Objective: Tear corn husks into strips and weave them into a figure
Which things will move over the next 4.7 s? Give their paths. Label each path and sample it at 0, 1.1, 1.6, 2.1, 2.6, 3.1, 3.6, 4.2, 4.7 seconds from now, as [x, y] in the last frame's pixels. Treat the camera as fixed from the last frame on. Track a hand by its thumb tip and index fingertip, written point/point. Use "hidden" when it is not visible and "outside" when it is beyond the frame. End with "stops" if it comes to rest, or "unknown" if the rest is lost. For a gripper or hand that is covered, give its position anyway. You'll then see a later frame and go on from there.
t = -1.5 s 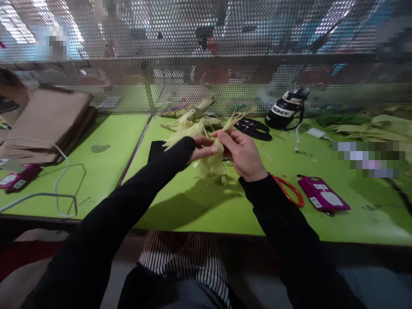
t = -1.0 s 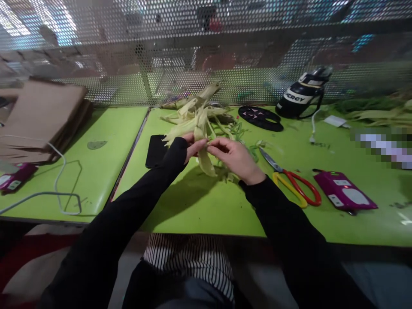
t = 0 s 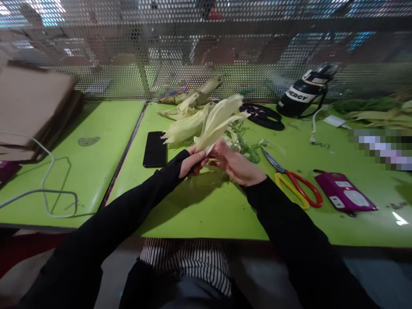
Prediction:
pale corn husk bundle being woven: [207, 142] [206, 152] [196, 149] [198, 150] [202, 152] [202, 156] [202, 158] [205, 157] [198, 154]
scissors with red and yellow handles: [288, 179] hidden [292, 181] [276, 190] [244, 181] [245, 186] [247, 184] [244, 187] [265, 171]
left hand: [211, 150]/[209, 157] [209, 156]/[214, 162] [201, 146]/[206, 151] [200, 147]/[203, 151] [206, 151]/[207, 156] [211, 153]/[210, 163] [209, 159]/[215, 161] [213, 154]/[213, 164] [209, 152]/[211, 153]
right hand: [212, 141]/[196, 146] [243, 158]/[245, 158] [298, 189]/[305, 190] [255, 194]/[263, 186] [227, 196]/[236, 174] [228, 195]/[245, 191] [232, 194]/[244, 184] [228, 189]/[248, 193] [259, 173]/[271, 178]

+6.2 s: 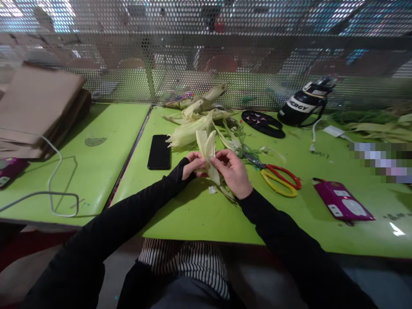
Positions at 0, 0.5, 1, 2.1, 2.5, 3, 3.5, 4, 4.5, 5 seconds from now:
pale corn husk bundle being woven: [209, 156] [206, 156] [207, 156] [207, 158] [208, 158] [206, 164] [209, 162] [207, 159] [209, 162] [204, 161]
left hand: [208, 159]/[203, 159] [211, 159]/[211, 159] [212, 165]/[209, 161] [209, 164]/[211, 158] [209, 163]/[208, 155] [213, 159]/[216, 164] [210, 163]/[209, 163] [205, 159]/[206, 163] [211, 164]/[214, 169] [209, 168]/[213, 164]
right hand: [210, 158]/[215, 158] [207, 159]/[213, 159] [210, 157]/[215, 155] [212, 156]/[214, 163] [213, 157]/[214, 157] [208, 157]/[206, 161] [209, 157]/[212, 162] [210, 157]/[211, 157] [211, 157]/[212, 158] unknown

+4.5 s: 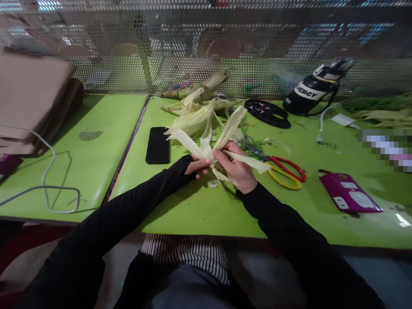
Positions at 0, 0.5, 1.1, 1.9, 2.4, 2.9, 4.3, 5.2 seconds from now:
pale corn husk bundle being woven: [210, 154] [206, 154] [206, 154] [201, 150] [203, 147] [205, 144] [203, 157] [205, 160]
left hand: [212, 157]/[216, 162] [210, 161]/[215, 157] [200, 150]/[212, 157] [204, 154]/[205, 155] unknown

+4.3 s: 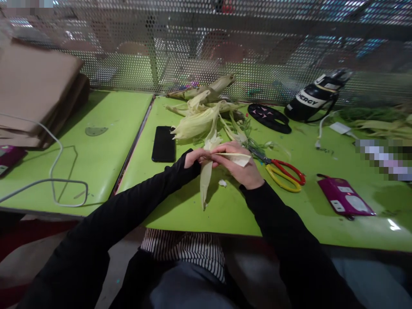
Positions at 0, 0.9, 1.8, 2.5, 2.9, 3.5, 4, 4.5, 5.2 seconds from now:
pale corn husk bundle being woven: [209, 157] [211, 160] [205, 150] [216, 146] [216, 145] [215, 144] [216, 146] [215, 147] [212, 146]
left hand: [215, 153]/[213, 159] [211, 154]/[214, 156] [203, 150]/[209, 143] [211, 153]/[215, 145] [211, 153]/[216, 144] [215, 156]/[217, 150] [214, 157]/[218, 153] [215, 158]/[217, 155] [210, 148]/[207, 149]
right hand: [210, 155]/[211, 157] [213, 164]/[209, 165] [211, 163]/[217, 165] [221, 146]/[224, 152] [222, 144]/[225, 148] [217, 148]/[220, 151] [219, 146]/[226, 149] [217, 149]/[223, 148] [219, 146]/[237, 139]

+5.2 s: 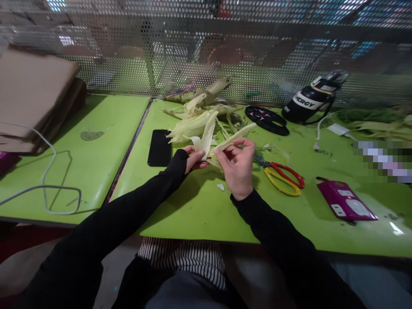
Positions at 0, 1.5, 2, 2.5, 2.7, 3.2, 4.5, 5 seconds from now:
pale corn husk bundle being woven: [208, 150] [209, 162] [202, 162] [203, 161] [205, 161] [209, 159] stops
left hand: [206, 152]/[203, 153] [213, 168]/[216, 173] [218, 165]/[215, 169] unknown
right hand: [215, 150]/[232, 142] [212, 154]/[209, 155] [202, 164]/[200, 161] [207, 163]/[205, 164] [212, 160]/[211, 165] [214, 158]/[213, 161] [212, 159]/[208, 161] [212, 160]/[212, 162]

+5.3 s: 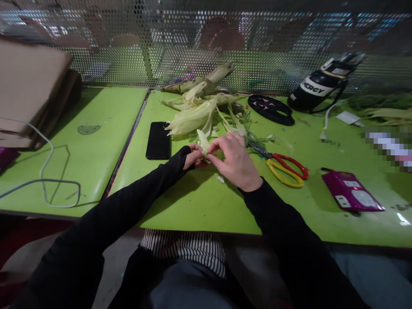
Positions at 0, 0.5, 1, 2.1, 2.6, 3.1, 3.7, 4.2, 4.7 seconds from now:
pale corn husk bundle being woven: [205, 148] [211, 141] [219, 144] [221, 148] [236, 146] [228, 147] [210, 144] [218, 149] [212, 151]
left hand: [207, 152]/[201, 152] [206, 143]/[199, 143] [210, 147]/[208, 144] [217, 160]/[209, 161] [219, 156]/[216, 166] [220, 159]/[214, 155] [221, 159]/[215, 154] [224, 160]/[226, 159] [210, 141]/[206, 158]
right hand: [209, 152]/[209, 151] [220, 134]/[212, 142] [224, 131]/[216, 143] [212, 142]/[211, 145] [242, 126]/[238, 135] [231, 130]/[224, 137] [221, 137]/[213, 146] [211, 147]/[214, 146] [213, 143]/[213, 149]

